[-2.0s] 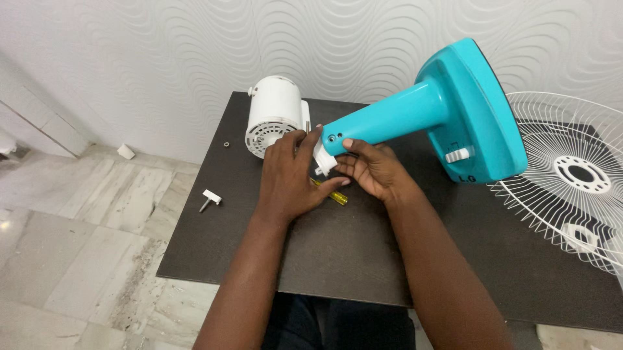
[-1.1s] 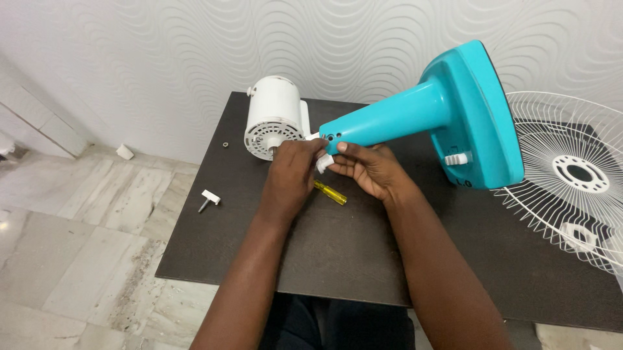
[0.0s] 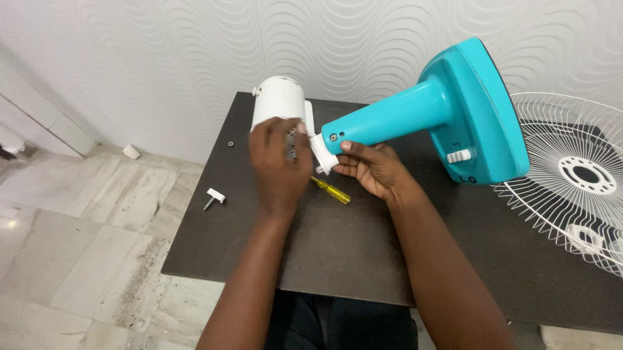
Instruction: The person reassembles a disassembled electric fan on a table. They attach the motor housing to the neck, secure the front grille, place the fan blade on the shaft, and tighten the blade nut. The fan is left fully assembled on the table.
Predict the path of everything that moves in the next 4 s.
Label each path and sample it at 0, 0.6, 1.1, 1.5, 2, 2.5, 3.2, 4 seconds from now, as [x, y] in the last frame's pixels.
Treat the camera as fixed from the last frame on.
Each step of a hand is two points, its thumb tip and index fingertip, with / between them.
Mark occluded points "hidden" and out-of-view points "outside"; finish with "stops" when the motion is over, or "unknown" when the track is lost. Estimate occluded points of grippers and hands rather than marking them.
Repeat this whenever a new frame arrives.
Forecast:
small metal nut: [231, 144] [230, 145] [267, 143] [312, 140] hidden hidden hidden hidden
left hand: [302, 132]/[296, 126] [233, 146]/[228, 139] [235, 144]/[231, 147] [311, 143]/[306, 136] [329, 166]/[329, 165] [329, 155]/[336, 149] [323, 141]/[332, 135] [306, 125]/[328, 136]
right hand: [342, 144]/[340, 136] [342, 144]/[339, 136] [344, 143]/[341, 135] [348, 139]/[343, 133] [352, 136]/[345, 131] [356, 134]/[349, 130] [355, 133]/[352, 131] [351, 136]/[350, 132]

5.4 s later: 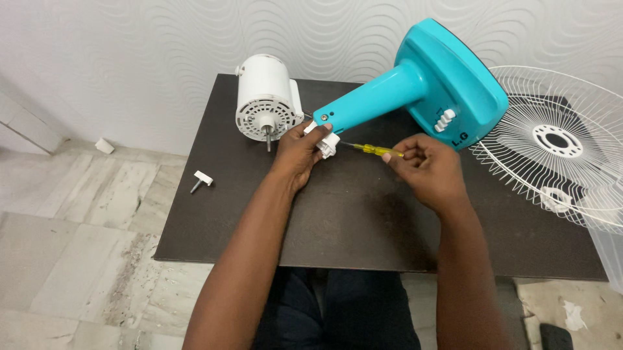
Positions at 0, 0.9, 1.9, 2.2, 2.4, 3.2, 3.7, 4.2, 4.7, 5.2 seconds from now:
teal fan base with neck: [423, 87] [430, 81] [405, 56] stops
yellow screwdriver: [375, 150] [361, 124] [371, 148] [364, 157] [363, 148] [359, 148] [365, 155] [370, 152] [362, 148] [366, 156]
left hand: [330, 128]/[327, 121] [335, 133]/[325, 115] [337, 136]/[320, 110] [339, 135]/[319, 112] [340, 136]/[321, 113] [340, 140]/[321, 116] [339, 139]/[320, 113] [341, 141]/[323, 115] [341, 143]/[323, 121] [341, 141]/[324, 115]
right hand: [386, 158]/[395, 154] [367, 132]/[372, 115] [367, 150]/[377, 151] [354, 161]/[366, 155] [360, 153]/[369, 151] [361, 155]/[364, 159] [348, 161]/[367, 153] [361, 154]/[371, 152] [363, 151]/[371, 154] [350, 162]/[368, 154]

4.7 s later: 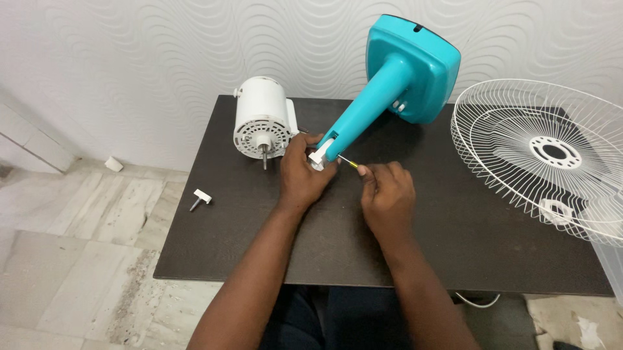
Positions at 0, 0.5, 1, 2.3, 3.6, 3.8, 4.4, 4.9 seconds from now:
yellow screwdriver: [355, 166] [360, 174] [359, 174] [365, 174] [358, 173] [360, 175] [365, 178] [355, 180]
right hand: [359, 168]/[367, 170] [347, 179]/[364, 170] [348, 178]/[365, 167] [357, 169]/[361, 179] [363, 162]/[354, 183] [366, 161]/[355, 178] [361, 181]/[369, 180] [357, 185]/[371, 179]

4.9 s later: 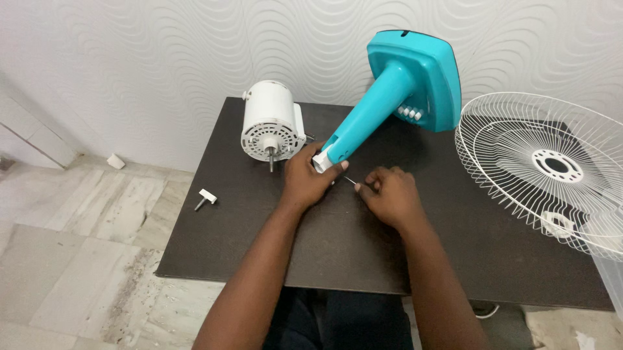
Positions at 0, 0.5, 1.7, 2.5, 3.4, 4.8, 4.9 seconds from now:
white wing-knob bolt: [206, 198] [206, 198] [272, 201] [358, 151] [351, 156] stops
left hand: [345, 166]/[331, 146] [342, 165]/[330, 148] [274, 211]/[267, 194] [358, 174]/[354, 141] [344, 165]/[334, 142] stops
right hand: [359, 190]/[372, 186] [354, 144]/[358, 134] [347, 146]/[355, 134] [354, 157]/[354, 149] [346, 158]/[350, 146] [355, 147]/[354, 174] [361, 140]/[356, 173]

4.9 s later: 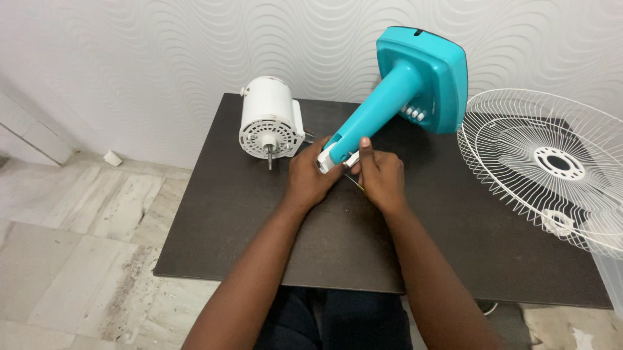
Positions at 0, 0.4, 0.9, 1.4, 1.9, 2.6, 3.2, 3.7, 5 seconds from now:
teal fan base with neck: [405, 84] [402, 84] [401, 84] [397, 82] [397, 83] [391, 77] [383, 80] [386, 80] [403, 87]
white fan motor housing: [269, 117] [269, 117] [269, 117] [269, 117] [269, 117] [269, 117] [269, 117] [269, 117] [253, 139]
white wing-knob bolt: [352, 158] [352, 156] [354, 154] [351, 155] [350, 156] [347, 150] [341, 144] [340, 140] [334, 115]
left hand: [344, 165]/[334, 138] [345, 164]/[335, 139] [346, 163]/[335, 141] [345, 162]/[333, 141] [344, 163]/[334, 141] [340, 158]/[322, 137] [340, 154]/[325, 148] [326, 145]/[309, 132] [248, 135]/[228, 134]
right hand: [361, 138]/[356, 171] [347, 166]/[357, 159] [349, 163]/[358, 160] [357, 171]/[359, 146] [360, 169]/[355, 143] [365, 138]/[366, 146] [362, 113]/[353, 113] [361, 114]/[357, 114] [362, 114]/[371, 107]

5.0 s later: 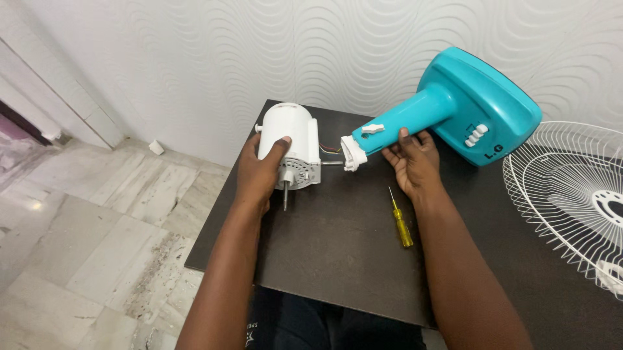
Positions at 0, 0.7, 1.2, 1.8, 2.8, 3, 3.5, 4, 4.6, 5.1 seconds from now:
teal fan base with neck: [450, 107] [450, 109] [452, 111] [448, 114] [454, 116] [462, 117] [472, 115] [464, 116] [468, 116] [471, 114]
white fan motor housing: [290, 144] [290, 145] [292, 144] [300, 145] [311, 141] [312, 142] [320, 147] [319, 149] [319, 149] [326, 150]
white wing-knob bolt: [373, 128] [370, 124] [371, 125] [366, 126] [368, 121] [372, 123] [387, 115] [384, 105] [385, 105] [389, 105]
left hand: [286, 139]/[266, 136] [286, 138]/[265, 139] [287, 138]/[262, 141] [298, 149]/[267, 146] [303, 147]/[280, 154] [305, 147]/[283, 165] [306, 106]/[286, 145] [292, 109]/[296, 123] [289, 109]/[311, 118] [296, 111]/[313, 120]
right hand: [402, 130]/[412, 124] [401, 129]/[412, 124] [400, 129]/[412, 125] [393, 132]/[399, 126] [401, 133]/[406, 125] [401, 131]/[414, 123] [412, 125]/[419, 115] [406, 125]/[405, 122] [405, 125]/[400, 118] [396, 130]/[394, 133]

